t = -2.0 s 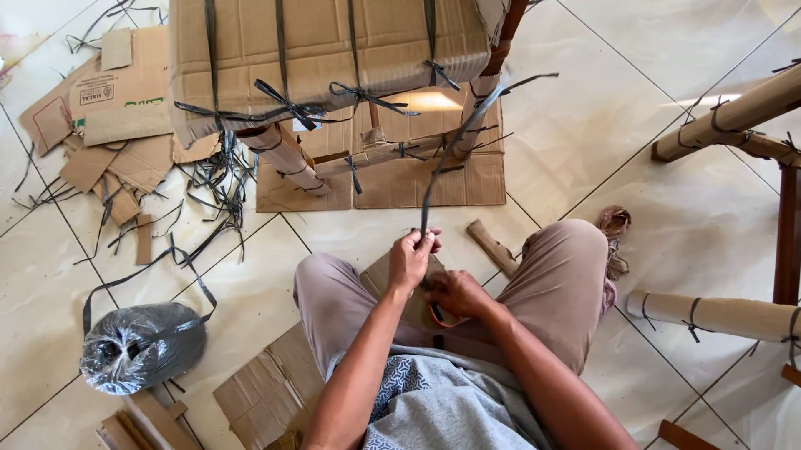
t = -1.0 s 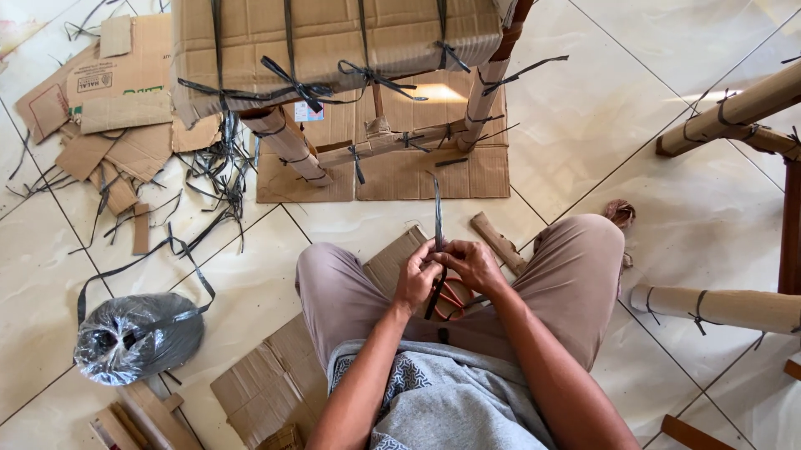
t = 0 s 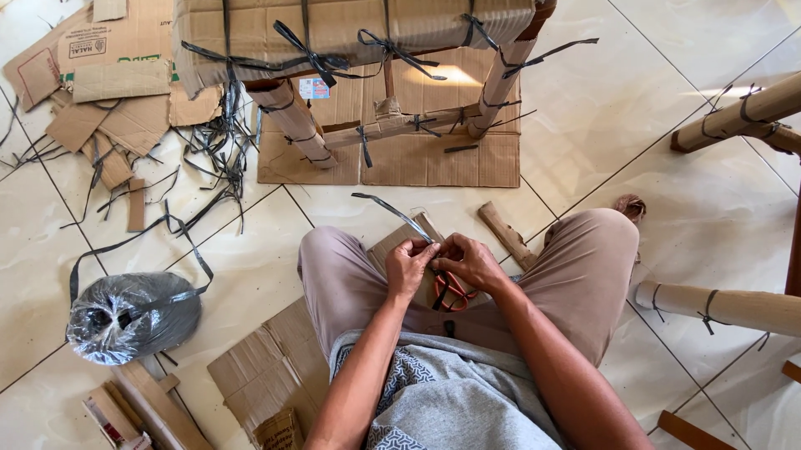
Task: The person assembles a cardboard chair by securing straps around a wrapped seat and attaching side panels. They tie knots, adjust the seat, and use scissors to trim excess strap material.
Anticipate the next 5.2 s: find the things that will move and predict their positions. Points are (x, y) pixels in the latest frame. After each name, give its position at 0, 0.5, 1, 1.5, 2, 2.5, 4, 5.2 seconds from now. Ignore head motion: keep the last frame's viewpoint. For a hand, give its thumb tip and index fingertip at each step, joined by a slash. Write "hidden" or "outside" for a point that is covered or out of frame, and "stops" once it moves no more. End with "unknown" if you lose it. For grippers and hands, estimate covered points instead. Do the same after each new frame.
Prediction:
left hand: (437, 245)/(430, 243) (433, 241)/(429, 240) (422, 238)/(420, 233) (419, 232)/(414, 236) (411, 230)/(409, 230) (430, 237)/(424, 237) (435, 235)/(432, 235) (429, 233)/(430, 232)
right hand: (434, 266)/(441, 254) (437, 258)/(439, 253) (440, 259)/(439, 259) (433, 265)/(435, 255) (434, 267)/(435, 265) (431, 257)/(437, 254) (441, 239)/(440, 234) (437, 239)/(440, 239)

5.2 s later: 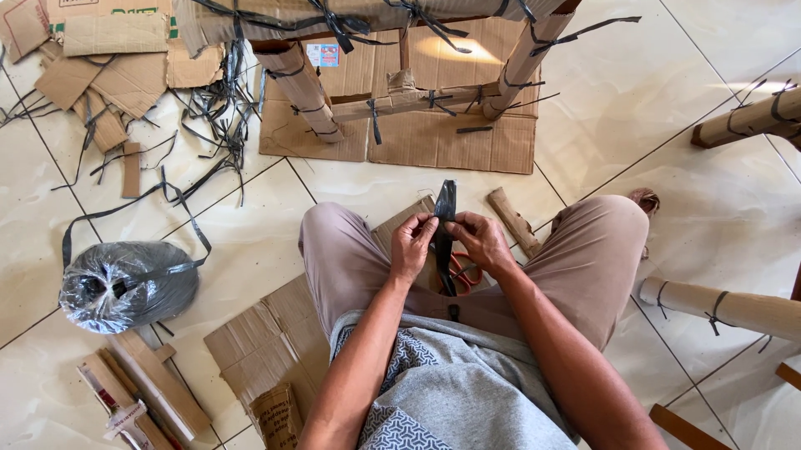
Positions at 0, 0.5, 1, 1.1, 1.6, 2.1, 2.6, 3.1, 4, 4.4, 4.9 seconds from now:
black plastic strap: (443, 235) (449, 234) (448, 236) (449, 236) (447, 235) (447, 235) (448, 235) (448, 232) (408, 235) (398, 230) (397, 207)
left hand: (435, 220)/(437, 220) (444, 224)/(441, 217) (436, 220)/(436, 219) (437, 220)/(437, 220) (433, 216)/(433, 219) (441, 220)/(440, 221) (442, 223)/(439, 223) (435, 222)/(435, 222) (353, 188)/(359, 193) (354, 173)/(360, 179) (355, 146)/(362, 150)
right hand: (444, 227)/(446, 227) (448, 228)/(456, 226) (439, 233)/(450, 227) (439, 234)/(450, 228) (446, 228)/(452, 222) (449, 228)/(453, 221) (456, 220)/(458, 214) (462, 212)/(461, 195) (514, 184)/(530, 172) (467, 203)/(473, 199) (455, 231)/(454, 230)

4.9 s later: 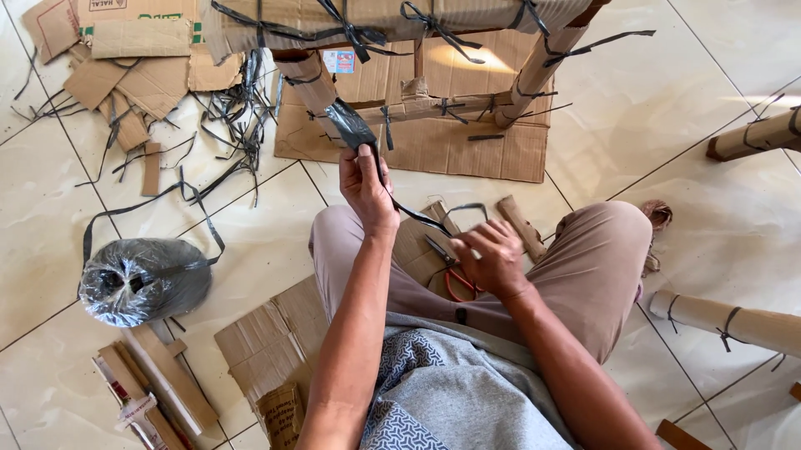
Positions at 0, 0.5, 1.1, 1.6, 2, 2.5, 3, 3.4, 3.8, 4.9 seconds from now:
black plastic strap: (403, 209) (420, 208) (436, 192) (423, 230) (406, 222) (452, 206) (451, 210) (461, 202) (536, 208) (531, 168)
left hand: (362, 148)/(369, 152) (375, 145)/(383, 149) (452, 196)/(463, 198) (356, 176)/(370, 168) (347, 164)/(357, 147) (428, 174)/(422, 159) (449, 215)/(447, 212) (450, 225)/(459, 201) (349, 195)/(354, 176) (444, 256)/(431, 241)
right hand: (460, 233)/(459, 233) (474, 203)/(468, 216) (499, 186)/(481, 193) (592, 175)/(573, 167) (478, 211)/(485, 207) (443, 230)/(444, 224) (464, 220)/(464, 211) (458, 218)/(456, 220) (593, 186)/(586, 188) (604, 84)/(577, 93)

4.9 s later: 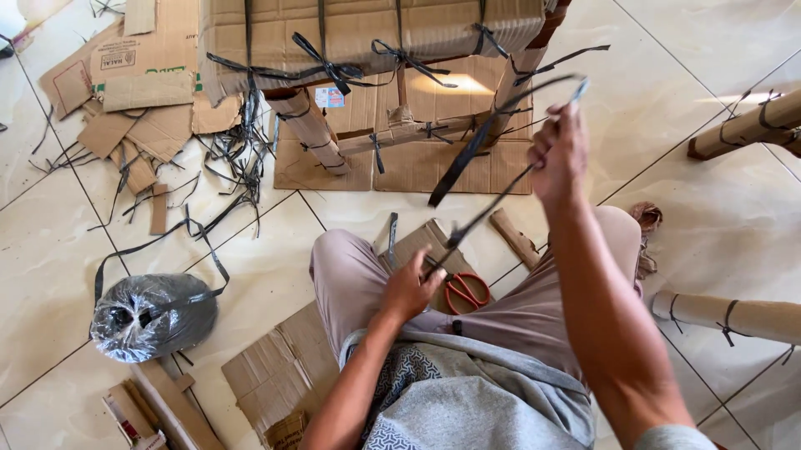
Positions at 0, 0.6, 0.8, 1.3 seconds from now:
black plastic strap: (516, 183) (471, 212) (482, 219) (481, 179)
left hand: (440, 272)/(427, 258) (288, 225)/(294, 217) (280, 215)/(286, 211) (382, 184)/(394, 175)
right hand: (573, 102)/(551, 111) (544, 165)/(548, 168) (555, 185)/(560, 190) (483, 196)/(476, 187)

